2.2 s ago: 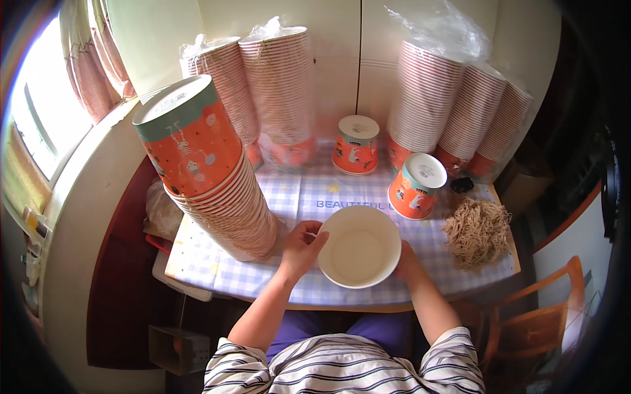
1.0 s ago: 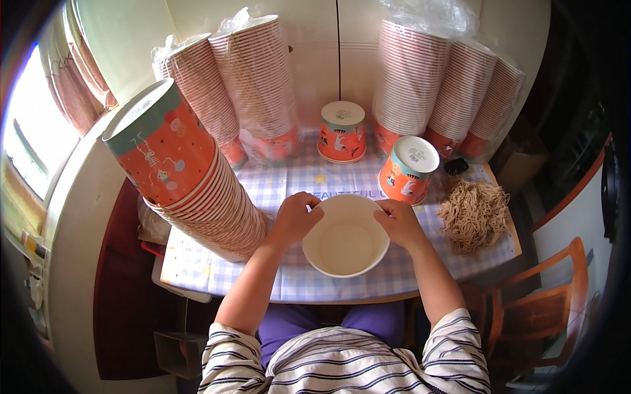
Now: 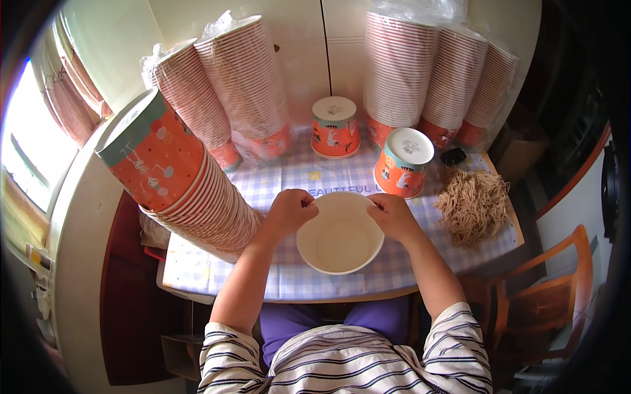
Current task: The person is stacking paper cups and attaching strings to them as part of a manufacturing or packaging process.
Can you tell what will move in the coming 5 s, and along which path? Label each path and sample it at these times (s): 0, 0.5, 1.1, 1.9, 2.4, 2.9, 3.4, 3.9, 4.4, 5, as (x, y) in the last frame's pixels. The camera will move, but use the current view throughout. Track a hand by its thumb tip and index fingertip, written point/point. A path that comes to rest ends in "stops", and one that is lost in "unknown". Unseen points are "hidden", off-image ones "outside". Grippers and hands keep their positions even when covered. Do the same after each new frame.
piece of tan string: hidden hidden hidden hidden hidden hidden (458, 172) (455, 133) (415, 205) (404, 236)
left hand: (313, 208)/(312, 207) (313, 206)/(311, 204) (319, 200)/(310, 204) (288, 231)/(287, 227) (299, 253)/(300, 249) (301, 255)/(301, 250) (300, 255)/(299, 251) (283, 243)/(285, 242) (395, 215)/(393, 200) (372, 260)/(371, 262)
right hand: (370, 206)/(364, 206) (371, 207)/(364, 205) (369, 205)/(363, 202) (453, 213)/(452, 211) (448, 218)/(450, 212) (439, 217)/(440, 218) (467, 144)/(467, 148) (477, 108)/(474, 110) (421, 185)/(419, 187) (438, 211)/(440, 207)

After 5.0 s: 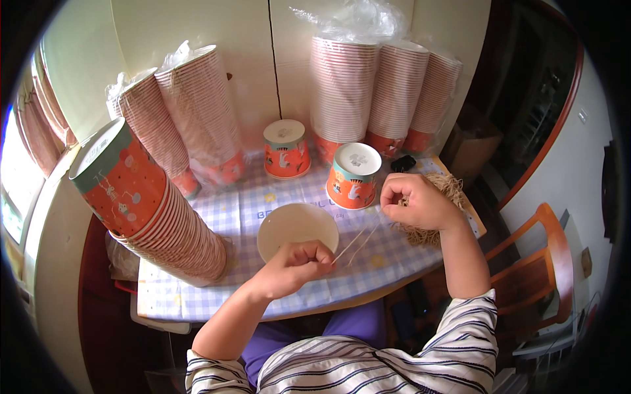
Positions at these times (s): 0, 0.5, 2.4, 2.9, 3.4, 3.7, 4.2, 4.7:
piece of tan string: (357, 239) (345, 255) (322, 290) (322, 296) (320, 293) (316, 290) (285, 244) (275, 220)
left hand: (330, 265)/(330, 268) (316, 275)/(317, 282) (313, 288)/(319, 292) (316, 295)/(317, 295) (314, 300)/(316, 291) (303, 303)/(310, 290) (269, 258)/(271, 245) (265, 219)/(266, 215)
right hand: (387, 213)/(389, 209) (376, 236)/(373, 216) (328, 290)/(326, 286) (328, 292)/(326, 288) (327, 295)/(327, 289) (324, 294)/(323, 287) (290, 246)/(291, 245) (280, 223)/(283, 223)

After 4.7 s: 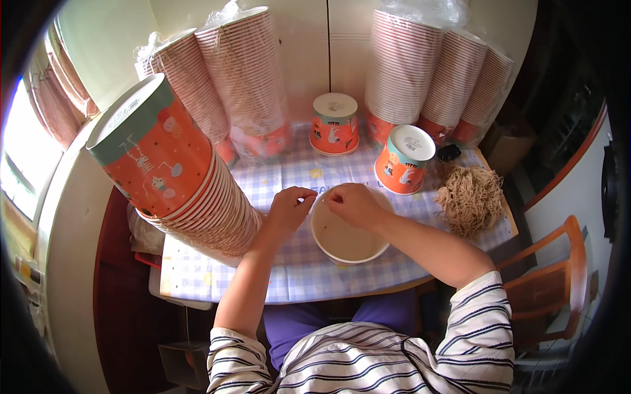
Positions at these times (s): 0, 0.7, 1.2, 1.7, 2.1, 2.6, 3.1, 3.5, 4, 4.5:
piece of tan string: (324, 200) (324, 196) (325, 198) (330, 201) (333, 215) (337, 219) (337, 222) (333, 218) (328, 202) (323, 197)
left hand: (312, 197)/(313, 193) (320, 199)/(324, 197) (320, 202)/(323, 197) (325, 215)/(325, 198) (329, 222)/(330, 216) (327, 221)/(328, 214) (334, 225)/(331, 225) (328, 224)/(328, 217) (309, 201)/(311, 194) (316, 198)/(319, 195)
right hand: (330, 204)/(332, 203) (329, 200)/(330, 202) (330, 202)/(333, 204) (333, 205)/(334, 207) (338, 218)/(339, 219) (344, 224)/(344, 220) (344, 227)/(345, 222) (339, 221)/(338, 217) (334, 202)/(335, 204) (330, 199)/(331, 200)

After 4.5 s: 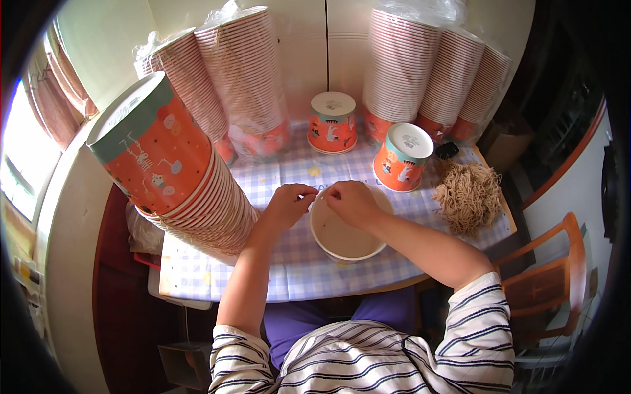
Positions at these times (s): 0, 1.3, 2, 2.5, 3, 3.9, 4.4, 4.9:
orange paper cup with white interior: (351, 223) (365, 229) (356, 211) (355, 212) (355, 212) (342, 206) stops
piece of tan string: (321, 195) (315, 242) (336, 255) (334, 257) (334, 262) (331, 256) stops
left hand: (315, 196)/(317, 194) (306, 228)/(312, 231) (332, 266)/(338, 268) (334, 273)/(335, 269) (326, 264)/(333, 251) (329, 260)/(331, 262) stops
right hand: (329, 197)/(329, 198) (350, 273)/(355, 263) (336, 278)/(336, 273) (336, 269)/(339, 264) (338, 271)/(339, 268) (333, 258)/(330, 254) (335, 256)/(326, 255) (336, 254)/(331, 254)

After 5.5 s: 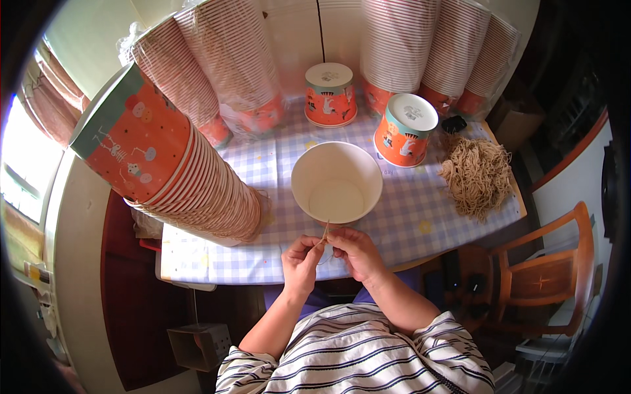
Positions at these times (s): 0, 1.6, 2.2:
left hand: (320, 244)/(322, 242) (316, 240)/(316, 238) (326, 238)/(323, 229)

